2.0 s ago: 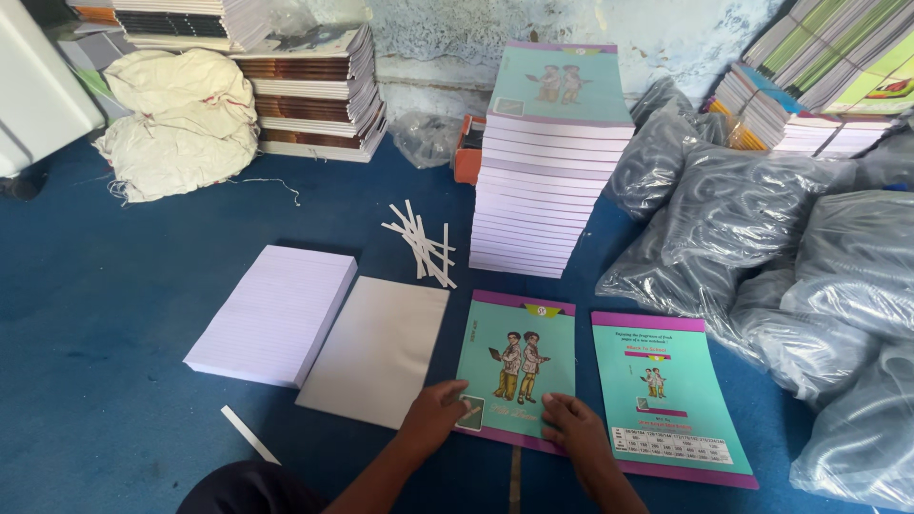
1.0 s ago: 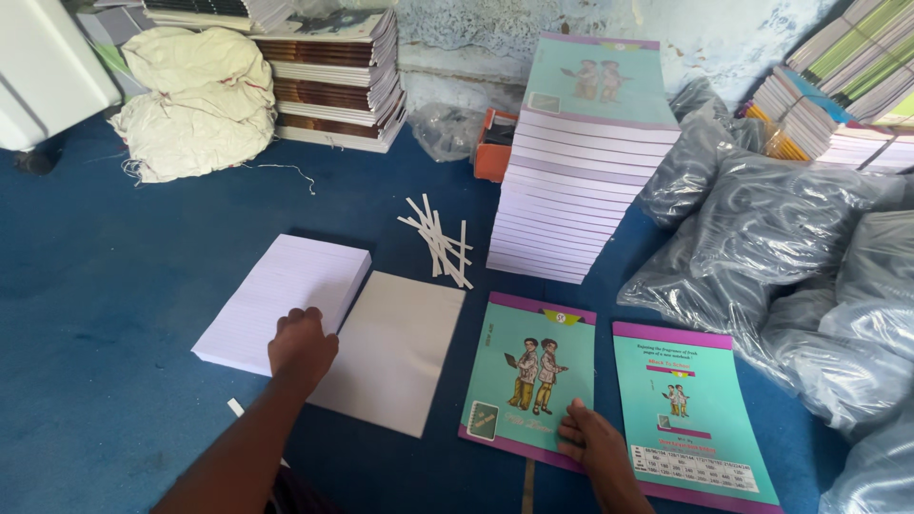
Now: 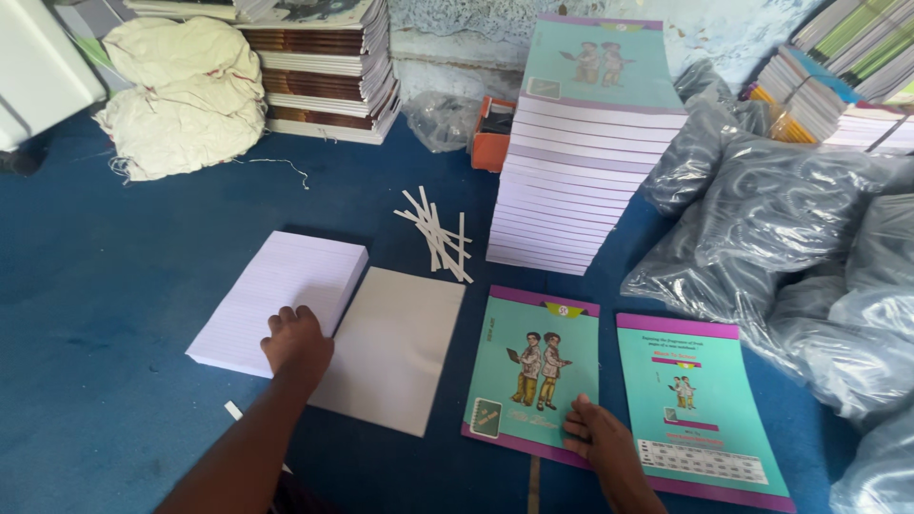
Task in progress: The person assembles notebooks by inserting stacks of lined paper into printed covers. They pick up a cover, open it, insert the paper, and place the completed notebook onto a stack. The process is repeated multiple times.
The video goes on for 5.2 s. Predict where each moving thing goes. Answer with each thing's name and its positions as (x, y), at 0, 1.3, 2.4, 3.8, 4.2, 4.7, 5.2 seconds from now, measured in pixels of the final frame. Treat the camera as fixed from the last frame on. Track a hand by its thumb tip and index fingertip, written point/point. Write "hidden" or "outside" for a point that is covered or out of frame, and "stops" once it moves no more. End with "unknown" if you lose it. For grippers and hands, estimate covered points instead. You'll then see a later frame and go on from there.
bundle of lined paper: (280, 297) (284, 297) (284, 293) (274, 287) (269, 279) stops
left hand: (322, 341)/(303, 326) (326, 324)/(306, 326) (303, 311)/(288, 318) (302, 312)/(288, 312) (303, 311)/(288, 320) (304, 308)/(293, 314) (316, 313)/(289, 320)
right hand: (583, 395)/(569, 407) (582, 393)/(570, 409) (580, 392)/(569, 407) (403, 308)/(399, 307) (320, 274)/(331, 291) (300, 271)/(314, 295) (309, 280)/(320, 294)

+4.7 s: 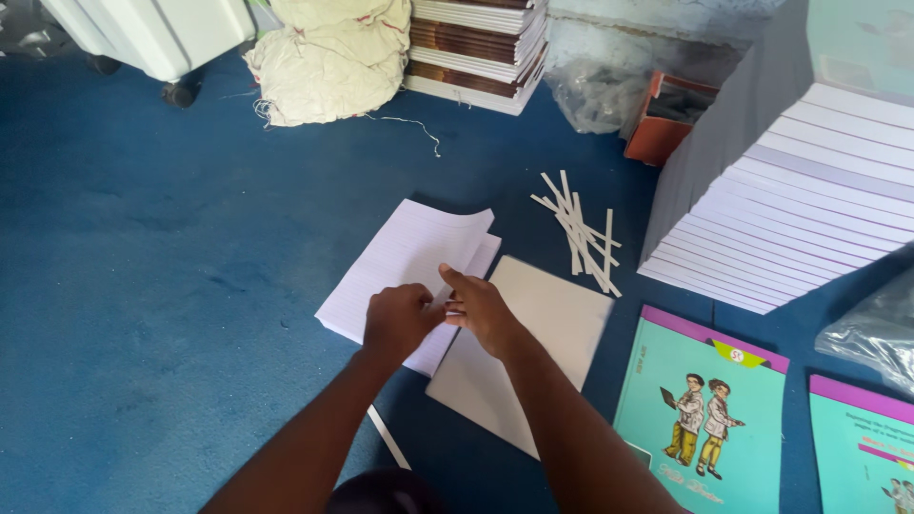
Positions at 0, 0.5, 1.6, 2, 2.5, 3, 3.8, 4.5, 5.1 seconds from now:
bundle of lined paper: (408, 266) (408, 265) (413, 259) (428, 239) (572, 334) (704, 444) (688, 469) (686, 454) (660, 409)
teal front cover with two students: (703, 424) (703, 424) (703, 424) (703, 424) (703, 424) (703, 424) (703, 424) (703, 424) (758, 456)
left hand: (443, 307)/(429, 310) (453, 314)/(425, 316) (373, 255)/(375, 259) (387, 235)/(380, 244) (510, 337)/(496, 312) (636, 451)/(605, 403) (642, 465)/(617, 445) (641, 473)/(627, 429) (617, 443)/(597, 404)
right hand: (446, 267)/(448, 289) (446, 273)/(452, 288) (441, 270)/(459, 253) (468, 251)/(477, 233) (655, 342)/(659, 309) (790, 475)/(779, 436) (754, 495)/(749, 473) (779, 484)/(758, 484) outside/(806, 511)

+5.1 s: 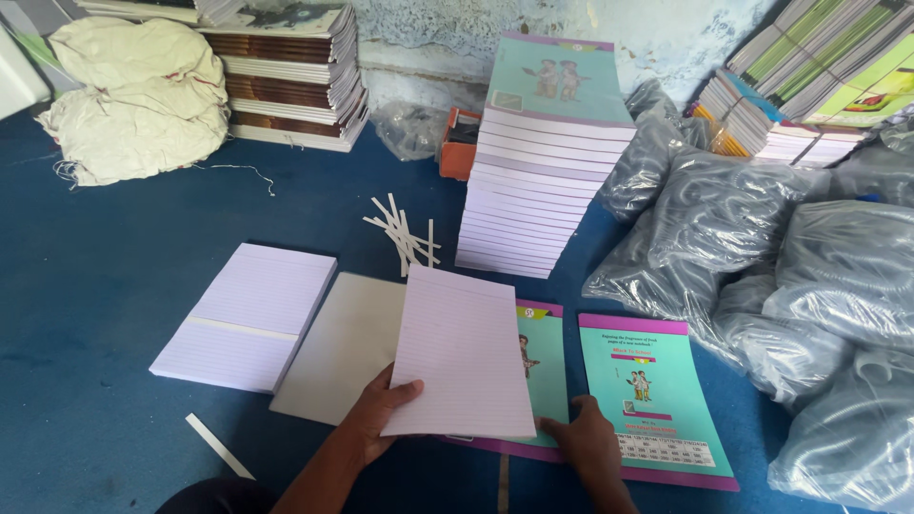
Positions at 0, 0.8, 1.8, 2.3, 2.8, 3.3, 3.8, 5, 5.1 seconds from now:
bundle of lined paper: (458, 353) (446, 341) (458, 343) (478, 355) (465, 374) (444, 380) (513, 459) hidden hidden
teal front cover with two students: (540, 374) (529, 368) (590, 342) (590, 335) (545, 344) (517, 365) (499, 370) (494, 377) (494, 378)
left hand: (423, 383)/(418, 364) (411, 371)/(403, 356) (423, 372)/(417, 358) (443, 382)/(437, 364) (460, 393)/(456, 372) (449, 381)/(446, 385) (430, 374)/(450, 389) stops
right hand: (537, 421)/(578, 406) (545, 412)/(573, 406) (637, 380)/(640, 374) (639, 381)/(640, 374) (594, 385)/(593, 379) (565, 401)/(572, 392) (546, 405)/(557, 394) (534, 414)/(564, 408) (533, 414)/(562, 413)

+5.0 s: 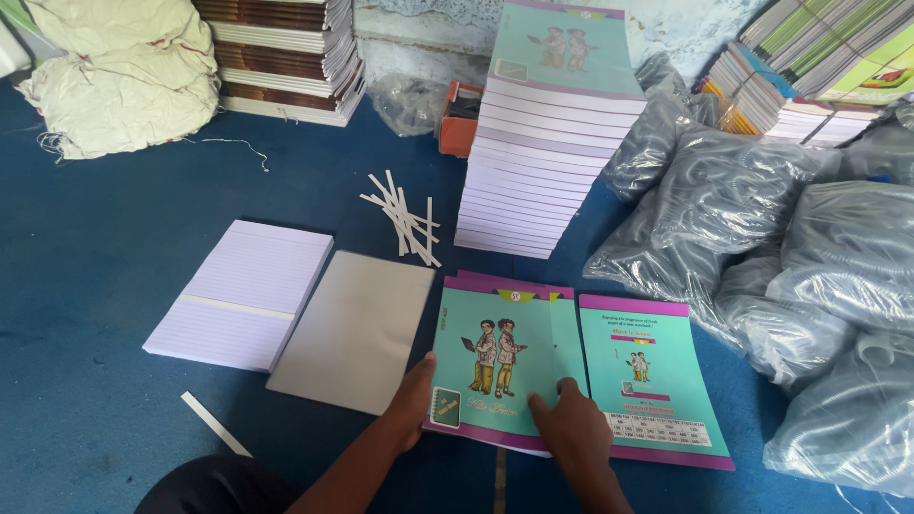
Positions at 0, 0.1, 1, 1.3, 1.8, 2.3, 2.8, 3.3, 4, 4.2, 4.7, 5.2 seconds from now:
teal front cover with two students: (494, 360) (494, 360) (493, 361) (496, 359) (497, 359) (497, 359) (497, 358) (499, 353) (467, 312) (485, 327) (508, 356) (511, 360)
teal back cover with printed table: (648, 377) (648, 377) (648, 377) (648, 377) (653, 369) (662, 373) (665, 336) (622, 339) (559, 375) (564, 390) (578, 355) hidden
left hand: (429, 356)/(444, 366) (430, 356)/(446, 365) (455, 377)/(450, 363) (455, 375)/(447, 360) (456, 375)/(451, 358) (457, 376)/(455, 358) (456, 375)/(453, 356) (457, 374)/(451, 352) (430, 345)/(428, 327) (444, 354)/(442, 337) (463, 374)/(463, 355) (467, 378)/(461, 356)
right hand: (534, 397)/(564, 390) (533, 397)/(562, 396) (529, 400)/(555, 417) (577, 381)/(594, 382) (589, 396)/(620, 383) (612, 389)/(628, 384) (655, 367)/(657, 362) (684, 356)/(689, 327) (597, 384)/(599, 368) (582, 387)/(586, 368) (581, 369)/(561, 376) (560, 374)/(560, 376)

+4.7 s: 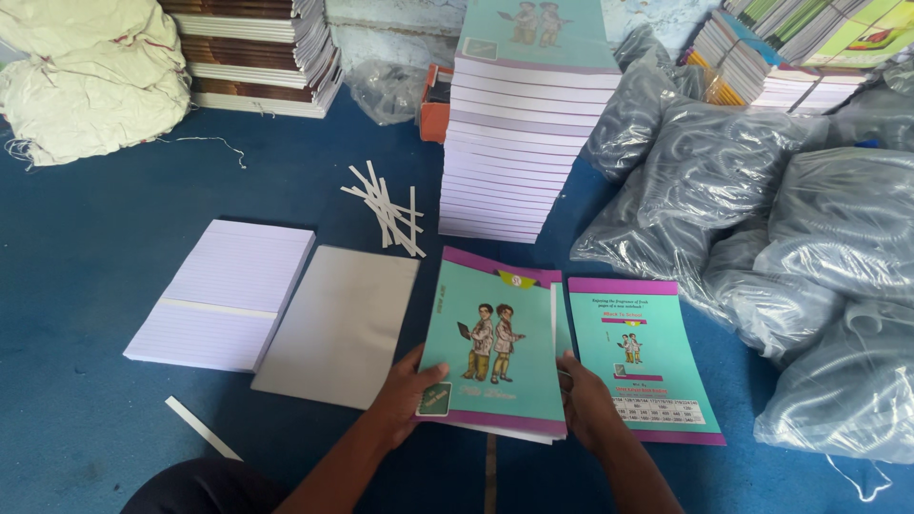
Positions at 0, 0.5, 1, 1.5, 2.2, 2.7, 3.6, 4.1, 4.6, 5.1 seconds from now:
clear plastic sheet: (338, 326) (338, 326) (338, 326) (338, 326) (338, 326) (333, 324) (347, 328) (460, 349) (466, 350) (474, 354)
left hand: (446, 365)/(447, 345) (451, 369)/(445, 347) (449, 364)/(442, 345) (438, 359)/(436, 357) (395, 368)/(368, 337) (371, 354)/(368, 367) (399, 335)/(385, 350) (506, 384)/(483, 382) (487, 353)/(481, 368) (411, 350)/(382, 322)
right hand: (567, 354)/(549, 362) (545, 360)/(547, 362) (533, 366)/(547, 363) (529, 373)/(549, 361) stops

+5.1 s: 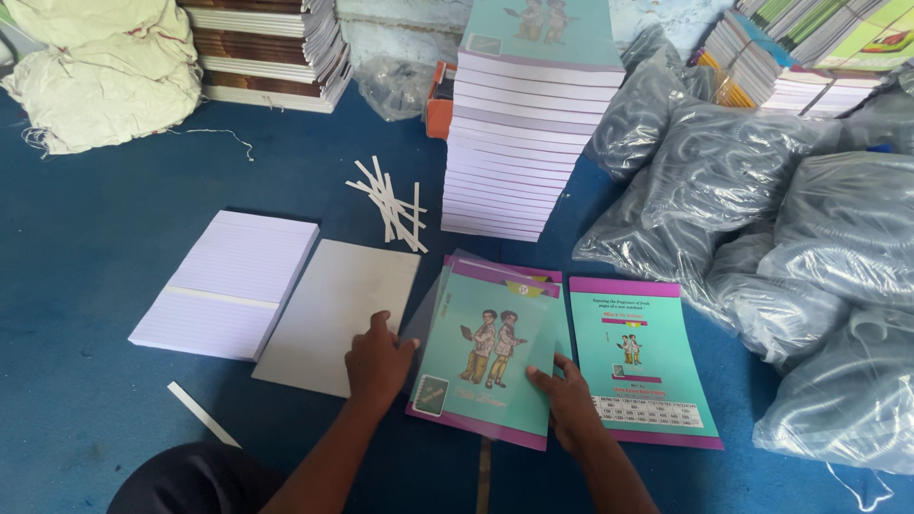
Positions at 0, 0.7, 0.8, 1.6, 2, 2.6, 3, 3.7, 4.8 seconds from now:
bundle of lined paper: hidden hidden hidden (495, 242) (468, 271) (489, 290) (504, 289) stops
teal front cover with two students: (493, 350) (491, 349) (493, 348) (480, 312) (502, 320) (499, 329) (500, 328) (495, 330) (489, 331)
clear plastic sheet: (474, 350) (488, 349) (490, 348) (479, 312) (500, 321) (497, 329) (499, 328) (494, 331) (488, 331)
left hand: (413, 345)/(386, 317) (424, 364)/(419, 350) (424, 366)/(420, 350) (433, 301)/(398, 249) (436, 302)/(428, 277) (431, 324)/(426, 299) (417, 319)/(422, 294) (412, 318)/(412, 286) (406, 311)/(409, 286)
right hand: (529, 370)/(551, 359) (525, 369)/(550, 361) (523, 368)/(542, 365) (516, 305)/(515, 273) (533, 304)/(515, 273) (550, 320)/(554, 272) (584, 323)/(606, 275) (580, 326)/(584, 296) (581, 324)/(574, 308)

